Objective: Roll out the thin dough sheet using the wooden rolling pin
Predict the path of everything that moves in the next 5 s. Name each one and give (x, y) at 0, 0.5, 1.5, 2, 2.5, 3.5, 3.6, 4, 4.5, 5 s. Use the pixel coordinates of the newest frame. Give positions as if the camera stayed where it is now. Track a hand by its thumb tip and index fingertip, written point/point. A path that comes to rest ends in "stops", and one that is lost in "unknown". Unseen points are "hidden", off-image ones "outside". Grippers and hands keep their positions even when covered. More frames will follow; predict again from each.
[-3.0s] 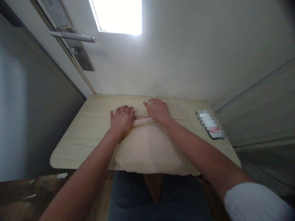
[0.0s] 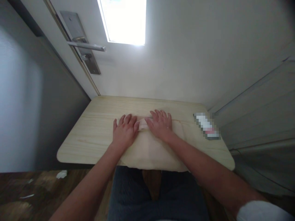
wooden rolling pin: (143, 125) (143, 136) (132, 131) (135, 131) (138, 139) (133, 136) (133, 137) (129, 139) stops
left hand: (139, 124)/(137, 118) (141, 143)/(139, 137) (130, 136)/(126, 126) (134, 142)/(131, 137) (140, 148)/(135, 137) (133, 150)/(134, 137) (134, 152)/(136, 140) (124, 148)/(127, 139) (129, 151)/(131, 142) (126, 150)/(128, 141)
right hand: (147, 118)/(151, 112) (150, 123)/(152, 116) (127, 108)/(134, 106) (136, 111)/(138, 110) (137, 120)/(137, 114) (131, 119)/(132, 113) (134, 120)/(135, 115) (124, 116)/(128, 111) (127, 118)/(131, 114) (124, 119)/(128, 113)

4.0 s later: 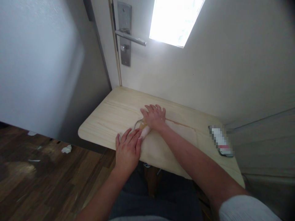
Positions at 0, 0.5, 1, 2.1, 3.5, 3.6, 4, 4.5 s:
wooden rolling pin: (144, 133) (145, 131) (145, 131) (144, 131) (141, 130) (145, 131) (144, 131) (148, 138)
left hand: (140, 140)/(143, 132) (144, 144)/(146, 136) (141, 142)/(143, 134) (140, 143)/(142, 135) (136, 140)/(140, 131) (140, 148)/(146, 139) (138, 145)/(142, 134) (146, 158)/(151, 148)
right hand: (143, 110)/(146, 107) (146, 112)/(149, 110) (143, 113)/(146, 109) (146, 113)/(147, 109) (141, 110)/(144, 105) (148, 117)/(149, 111) (147, 116)/(148, 110) (154, 123)/(155, 114)

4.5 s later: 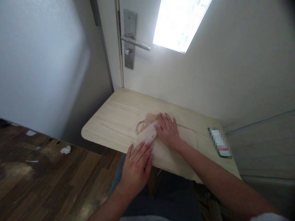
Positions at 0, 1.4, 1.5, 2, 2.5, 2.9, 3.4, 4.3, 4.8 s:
wooden rolling pin: (150, 139) (203, 130) (203, 133) (200, 129) (200, 132) (224, 119) (208, 165) (176, 160) (185, 160)
thin dough sheet: (169, 152) (173, 146) (174, 147) (180, 145) (174, 145) (179, 132) (174, 122) (162, 131) (164, 133)
left hand: (149, 158)/(154, 149) (155, 129)/(149, 130) (156, 127)/(150, 127) (174, 123)/(166, 125) (168, 124)/(159, 127) (174, 104)/(166, 110) (141, 121)/(142, 118) (139, 131)/(140, 129) (141, 137)/(139, 133)
right hand: (156, 125)/(157, 115) (201, 133)/(200, 133) (200, 135)/(200, 134) (195, 134)/(194, 132) (197, 140)/(197, 137) (215, 127)/(219, 125) (212, 162)/(211, 161) (170, 163)/(176, 158) (186, 162)/(187, 159)

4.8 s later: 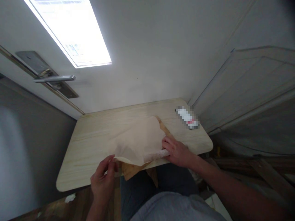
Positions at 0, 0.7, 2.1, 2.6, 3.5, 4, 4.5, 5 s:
wooden rolling pin: (163, 153) (162, 129) (173, 123) (179, 125) (165, 133) (167, 129) (166, 125) (170, 120)
thin dough sheet: (137, 141) (134, 140) (152, 146) (152, 145) (143, 149) (143, 149) (145, 148) (149, 146)
wooden cutting board: (143, 147) (140, 140) (146, 143) (135, 146) stops
left hand: (113, 161)/(112, 157) (127, 172)/(127, 163) (132, 146)/(125, 138) (127, 151)/(119, 141) (117, 156)/(109, 147) stops
right hand: (165, 155)/(164, 151) (160, 134)/(161, 132) (170, 130)/(172, 128) (171, 131)/(176, 131) (166, 140)/(167, 138) (165, 138)/(161, 133) (166, 132)/(166, 130) (167, 127)/(168, 125)

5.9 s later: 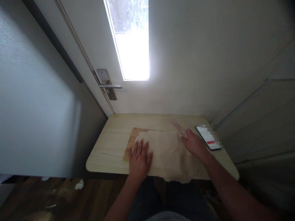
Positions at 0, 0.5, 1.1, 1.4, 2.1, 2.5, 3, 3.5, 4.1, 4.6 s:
wooden rolling pin: (183, 133) (165, 145) (164, 146) (155, 150) (151, 153) (150, 150) (148, 148) (146, 147) (146, 144) (143, 141)
left hand: (150, 154)/(148, 143) (152, 158)/(151, 146) (139, 163)/(138, 152) (131, 158)/(125, 149) (142, 162)/(140, 155) (146, 157)/(143, 149) (146, 153)/(142, 145) (145, 150)/(143, 143) (143, 146)/(140, 139) (139, 138)/(136, 133)
right hand: (183, 137)/(184, 137) (164, 147)/(165, 145) (165, 151)/(163, 148) (157, 153)/(153, 148) (156, 151)/(155, 143) (154, 148)/(155, 140) (150, 141)/(150, 134) (149, 139)/(150, 131) (147, 136)/(148, 129) (143, 129)/(144, 124)

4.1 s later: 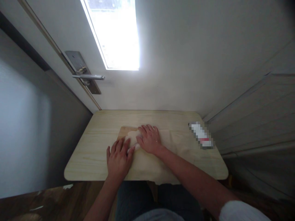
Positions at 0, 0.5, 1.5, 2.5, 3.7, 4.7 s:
wooden rolling pin: (136, 146) (133, 142) (128, 138) (139, 150) (125, 146) (138, 160)
left hand: (132, 149)/(130, 140) (128, 140)/(125, 133) (120, 130)/(117, 126) (135, 159)/(133, 153) (123, 146)/(120, 137) (138, 169)/(134, 153)
right hand: (138, 136)/(139, 128) (133, 128)/(134, 122) (129, 116)/(131, 116) (143, 139)/(144, 133) (123, 129)/(124, 123) (136, 146)/(138, 136)

